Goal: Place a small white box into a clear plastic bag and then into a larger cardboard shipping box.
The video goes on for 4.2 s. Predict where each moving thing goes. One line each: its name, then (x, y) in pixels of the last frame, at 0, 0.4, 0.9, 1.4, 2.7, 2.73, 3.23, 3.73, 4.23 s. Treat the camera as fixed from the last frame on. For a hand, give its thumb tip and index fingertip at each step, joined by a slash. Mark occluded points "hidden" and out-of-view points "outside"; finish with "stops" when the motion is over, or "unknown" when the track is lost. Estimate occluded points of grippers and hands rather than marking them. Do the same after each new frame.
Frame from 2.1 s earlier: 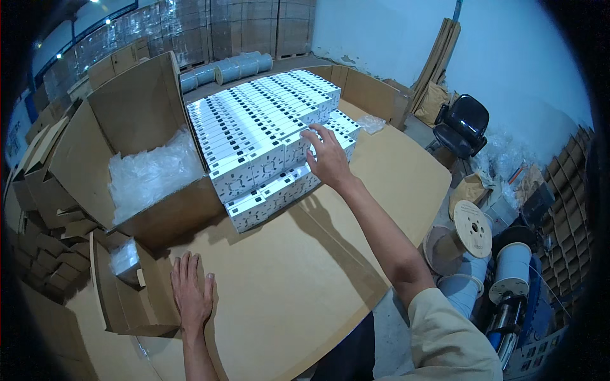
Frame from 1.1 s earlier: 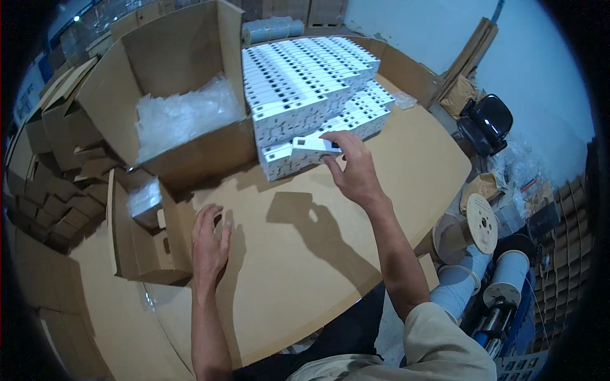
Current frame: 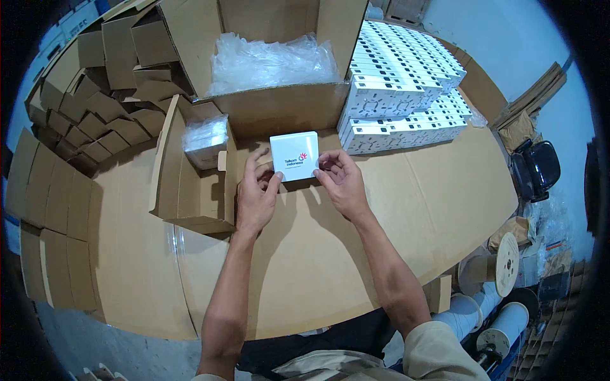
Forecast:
clear plastic bag: hidden hidden hidden hidden (291, 7) (287, 2) (307, 67) (304, 205) (322, 210)
left hand: (278, 173)/(271, 154) (277, 182)/(271, 165) (282, 173)/(266, 157) (277, 38)/(275, 36) (287, 6)/(282, 5) (284, 1)/(280, 0) (287, 48)/(286, 43) (299, 195)/(290, 183) (297, 212)/(293, 193)
right hand: (316, 171)/(319, 159) (316, 176)/(320, 157) (330, 178)/(325, 154) (333, 179)/(329, 163) (328, 178)/(326, 168) (328, 177)/(325, 168) (331, 171)/(330, 165) (306, 211)/(310, 197) (336, 187)/(336, 187)

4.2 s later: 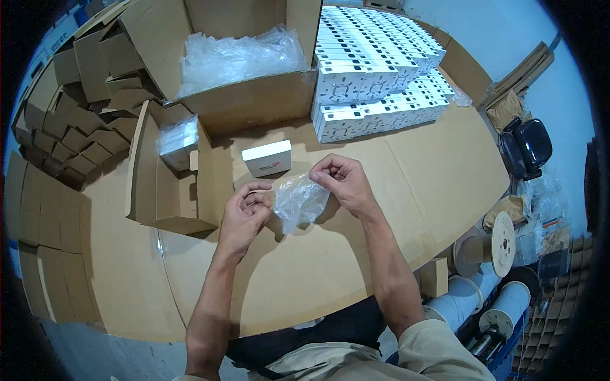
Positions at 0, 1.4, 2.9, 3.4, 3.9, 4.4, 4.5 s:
clear plastic bag: (299, 201) (277, 205) (306, 175) (312, 180) (272, 191) (273, 203) (276, 206)
left hand: (273, 205)/(269, 187) (239, 185)/(252, 192) (283, 203)/(272, 192) (273, 202)/(265, 187) (234, 185)/(246, 192) stops
right hand: (311, 176)/(312, 176) (296, 193)/(294, 184) (330, 153)/(321, 152) (339, 151)/(330, 151) (285, 211)/(286, 186) (292, 205)/(286, 190) (291, 193)/(287, 181)

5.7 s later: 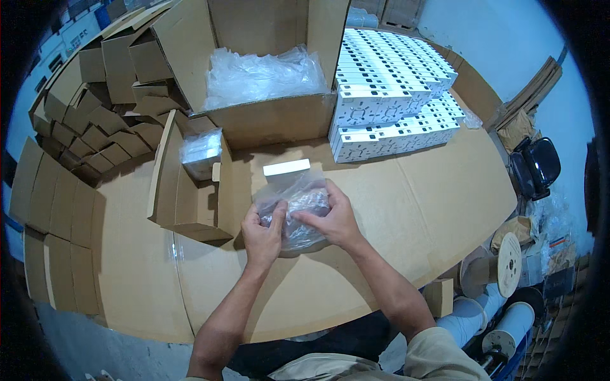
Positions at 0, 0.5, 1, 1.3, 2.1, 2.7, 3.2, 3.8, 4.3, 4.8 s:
small white box with logo: (287, 172) (287, 172) (287, 172) (287, 172) (287, 172) (287, 172) (287, 172) (289, 172) (305, 146) (301, 169)
clear plastic bag: (293, 211) (294, 219) (301, 213) (306, 217) (298, 224) (302, 226) (297, 210) (293, 211) stops
left hand: (282, 203)/(281, 204) (264, 198)/(269, 202) (302, 213)/(289, 199) (305, 219)/(295, 206) (304, 225)/(295, 205) (314, 237)/(306, 214) (304, 229)/(292, 213) (302, 228)/(288, 206) (305, 231)/(291, 206) (302, 229)/(286, 204)
right hand: (303, 198)/(307, 194) (309, 193)/(306, 197) (329, 180)/(321, 184) (327, 199)/(330, 180) (299, 217)/(302, 207) (303, 220)/(286, 205) (321, 167)/(315, 150) (308, 178)/(302, 161) (329, 157)/(335, 149) (324, 163)/(330, 158)

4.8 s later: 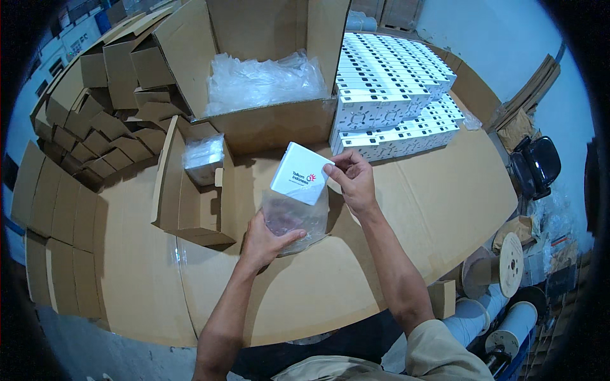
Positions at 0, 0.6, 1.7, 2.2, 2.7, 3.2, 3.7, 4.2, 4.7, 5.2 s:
small white box with logo: (302, 174) (298, 194) (296, 221) (293, 212) (292, 203) (293, 205) (293, 205) (293, 205) (293, 205) (298, 204)
clear plastic bag: (295, 219) (296, 219) (293, 218) (293, 208) (290, 198) (292, 202) (291, 201) (291, 201) (291, 204) (295, 204)
left hand: (304, 233)/(288, 208) (298, 219)/(288, 208) (273, 199)/(280, 200) (264, 193)/(280, 188) (289, 202)/(280, 186) (280, 201)/(281, 196) (273, 194)/(265, 194) (274, 196)/(266, 192) (277, 199)/(255, 188) (294, 212)/(294, 201)
right hand: (325, 168)/(331, 162) (317, 176)/(322, 174) (304, 191)/(299, 189) (312, 182)/(301, 181) (302, 201)/(296, 180) (306, 201)/(304, 193) (303, 191)/(308, 184) (307, 210)/(299, 198) (306, 207)/(300, 192) (307, 206)/(302, 193)

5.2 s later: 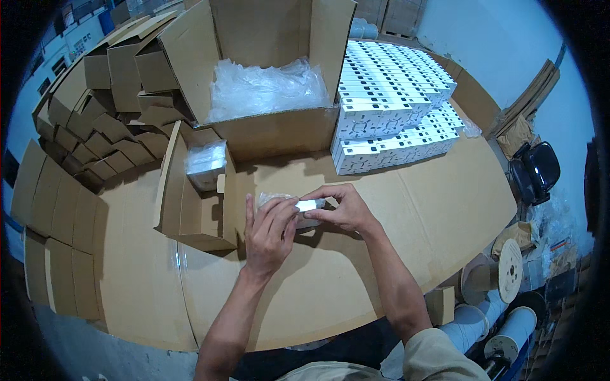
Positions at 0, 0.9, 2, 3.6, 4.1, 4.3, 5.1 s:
small white box with logo: (299, 211) (295, 214) (208, 155) (205, 174) (204, 180) stops
clear plastic bag: (296, 211) (295, 214) (209, 153) (205, 172) (204, 178) stops
left hand: (295, 219)/(296, 209) (294, 218)/(277, 196) (293, 309)/(276, 282) (293, 307)/(277, 281) (296, 282)/(277, 253) (293, 244)/(277, 218) (284, 208)/(278, 186)
right hand: (308, 213)/(303, 201) (311, 213)/(305, 197) (239, 158)/(237, 144) (224, 175)/(226, 170) (242, 181)/(236, 157) (310, 170)/(307, 146) (404, 123)/(402, 106)

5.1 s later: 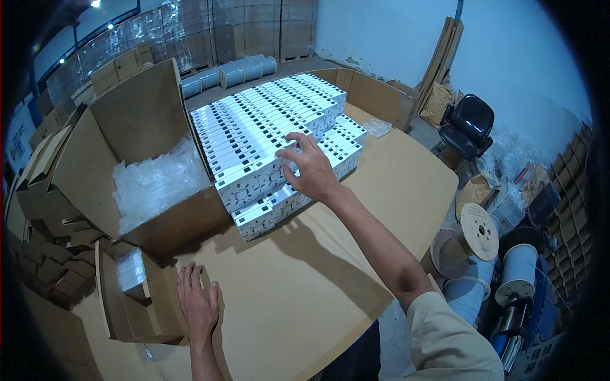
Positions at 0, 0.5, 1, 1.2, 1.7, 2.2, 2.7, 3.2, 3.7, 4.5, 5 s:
small white box with logo: (292, 159) (280, 184) (262, 221) (231, 267) (192, 272) (204, 269) (203, 272) (197, 273) stops
right hand: (289, 167)/(280, 153) (299, 183)/(288, 170) (282, 225)/(273, 210) (256, 263)/(244, 250) (216, 275)/(211, 266) (229, 270)/(228, 254) (232, 272)/(226, 253) (246, 273)/(235, 255) (245, 277)/(236, 261) stops

